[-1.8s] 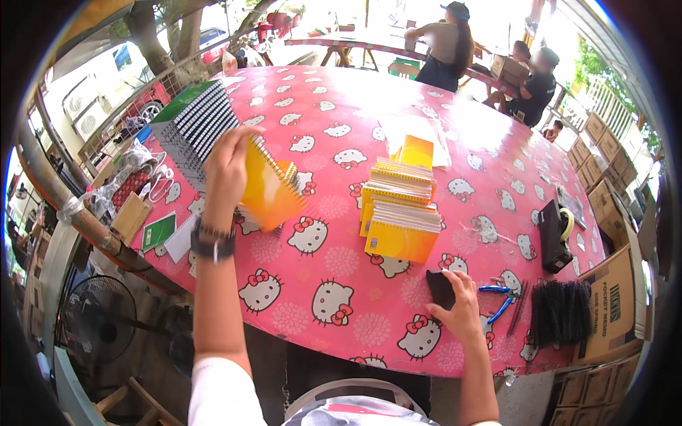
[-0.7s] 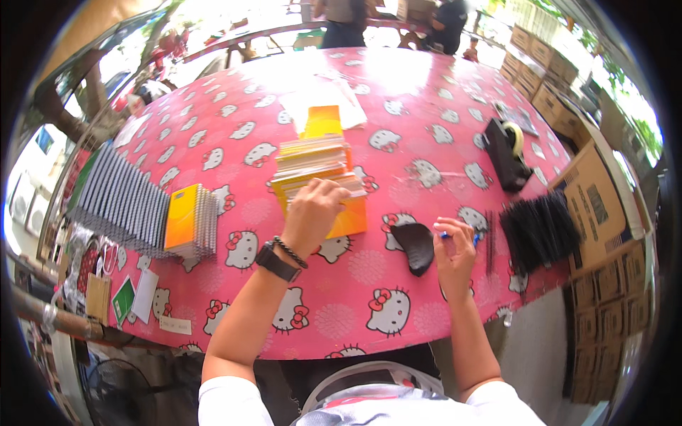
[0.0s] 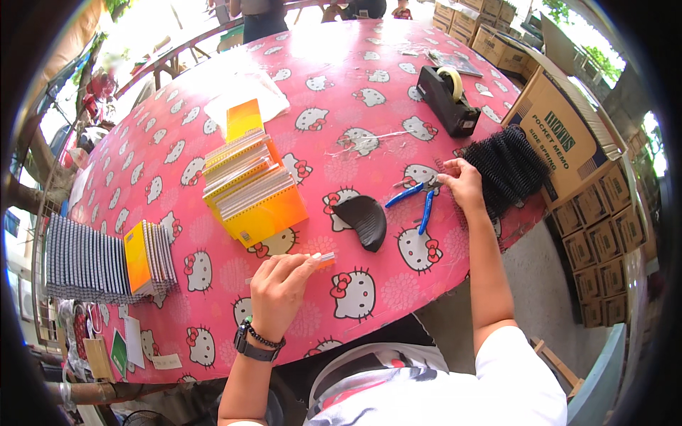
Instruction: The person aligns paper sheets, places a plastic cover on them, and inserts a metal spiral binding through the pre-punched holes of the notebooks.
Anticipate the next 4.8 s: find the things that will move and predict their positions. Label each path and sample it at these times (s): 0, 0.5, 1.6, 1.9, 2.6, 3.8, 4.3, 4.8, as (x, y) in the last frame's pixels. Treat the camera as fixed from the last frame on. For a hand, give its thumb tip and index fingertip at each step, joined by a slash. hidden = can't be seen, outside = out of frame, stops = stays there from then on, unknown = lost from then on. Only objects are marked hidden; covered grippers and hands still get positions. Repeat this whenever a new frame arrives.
yellow-orange notebook: (304, 263) (299, 276) (295, 291) (298, 287) (310, 294) (312, 287) (317, 288) (323, 287)
black curved rubber pad: (363, 219) (363, 219) (356, 218) (354, 229) (353, 280) (300, 264) (295, 256) (326, 237)
black spiral coil: (452, 192) (380, 249) (370, 273) (373, 276) (382, 298) (318, 293) (308, 282) (324, 282)
left hand: (307, 269)/(315, 256) (309, 276)/(317, 263) (339, 286)/(335, 273) (342, 287)/(337, 275) (320, 295)/(311, 282) (303, 287)/(285, 279) (306, 286)/(288, 275) (312, 286)/(293, 274)
right hand: (440, 175)/(446, 164) (373, 233)/(360, 219) (364, 245)/(344, 223) (371, 256)/(345, 216) (355, 284)/(337, 269) (318, 278)/(303, 267) (302, 273)/(294, 252) (327, 262)/(324, 222)

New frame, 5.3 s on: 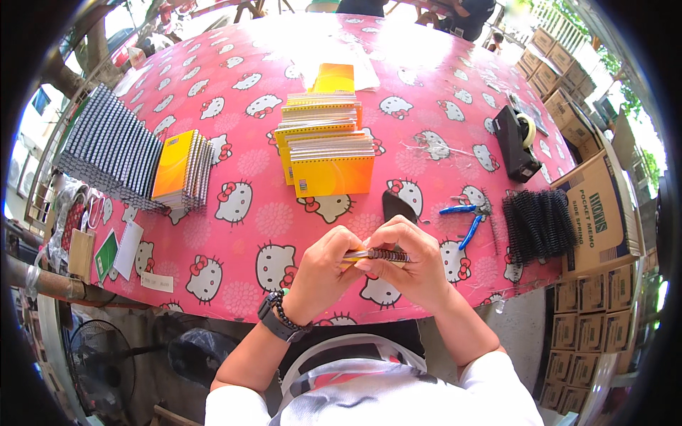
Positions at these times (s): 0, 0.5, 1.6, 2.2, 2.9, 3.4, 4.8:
yellow-orange notebook: (371, 257) (353, 260) (170, 163) (172, 162) (168, 168) stops
yellow-orange notebook: (332, 177) (332, 177) (332, 177) (332, 177) (334, 168) (351, 238) (341, 241)
black curved rubber pad: (397, 208) (397, 208) (418, 202) (422, 197) (433, 195) (433, 195) (410, 191)
black spiral coil: (384, 255) (362, 256) (184, 161) stops
left hand: (369, 262)/(355, 249) (366, 261)/(352, 249) (181, 176)/(171, 168) (184, 178)/(170, 164) (331, 162)/(334, 150) (365, 244)/(371, 233) (383, 260)/(377, 249)
right hand: (360, 265)/(372, 245) (362, 262)/(364, 248) (402, 226)/(422, 185) (411, 217)/(429, 185) (473, 215)/(476, 207) (494, 196)/(497, 185) (408, 222)/(417, 184)

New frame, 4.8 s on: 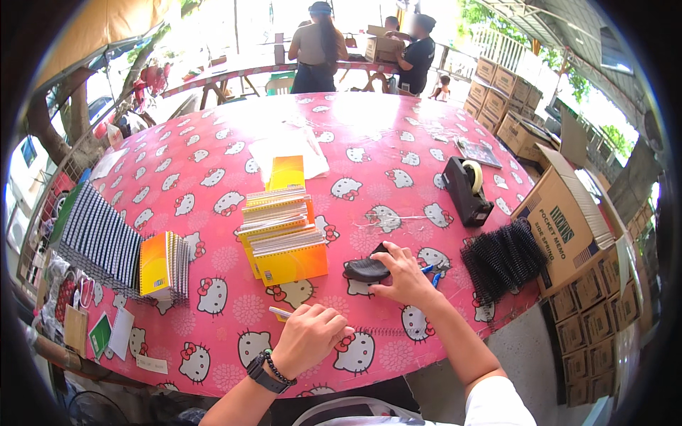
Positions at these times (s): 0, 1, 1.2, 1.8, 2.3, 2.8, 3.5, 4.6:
yellow-orange notebook: (309, 322) (318, 328) (312, 322) (325, 323) (328, 323) (336, 323) (313, 325) (163, 250)
black curved rubber pad: (369, 266) (359, 319) (353, 309) (331, 300) (321, 298) (356, 285) (347, 292) (347, 292)
black spiral coil: (378, 332) (374, 337) (358, 346) (347, 331) (336, 324) (339, 321) (320, 323) (182, 243)
left hand: (349, 332)/(342, 324) (326, 334)/(319, 312) (319, 328)/(289, 283) (319, 323)/(302, 311) (320, 321)/(303, 308) (325, 323)/(309, 309) (327, 326)/(320, 318) (138, 299)/(139, 289)
right hand: (372, 293)/(375, 257) (363, 328)/(347, 314) (360, 323)/(347, 310) (340, 312)/(332, 304) (326, 303)/(321, 300) (346, 299)/(350, 270) (325, 328)/(328, 313) (175, 201)/(172, 205)

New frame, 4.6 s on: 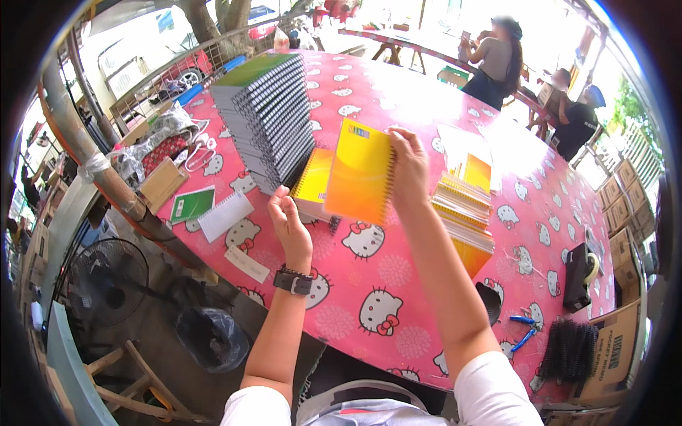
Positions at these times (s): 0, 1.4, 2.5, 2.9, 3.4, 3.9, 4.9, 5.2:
yellow-orange notebook: (359, 173) (331, 190) (330, 190) (334, 186) (337, 181) stops
yellow-orange notebook: (469, 256) (469, 256) (469, 256) (469, 256) (469, 256) (457, 251) (447, 316) (457, 317)
black spiral coil: (389, 179) (350, 202) (349, 202) (353, 197) (357, 190) stops
stack of yellow spiral notebooks: (321, 194) (332, 206) (331, 208) (334, 203) (334, 197) (340, 197) stops
left hand: (287, 198)/(286, 188) (274, 196)/(304, 189) (285, 184)/(305, 179) (274, 188)/(308, 192) (282, 189)/(313, 184) (294, 200)/(283, 180) (434, 319)/(450, 314) (449, 321)/(461, 318)
right hand: (394, 137)/(386, 138) (376, 168)/(358, 175) (369, 167)/(363, 170) (375, 181)/(375, 178) (364, 179)/(374, 175) (470, 249)/(478, 238) (525, 326)/(526, 322) (539, 344)/(546, 340)

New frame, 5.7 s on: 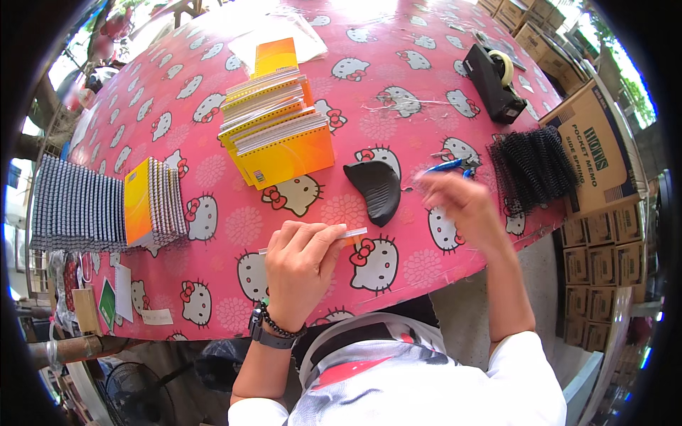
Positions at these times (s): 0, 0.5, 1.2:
black spiral coil: (439, 211) (395, 236) (386, 248)
left hand: (336, 241)/(339, 229) (344, 246)/(343, 238) (368, 257)/(364, 240)
right hand: (438, 201)/(428, 187) (401, 241)/(387, 231) (384, 240)/(366, 215)

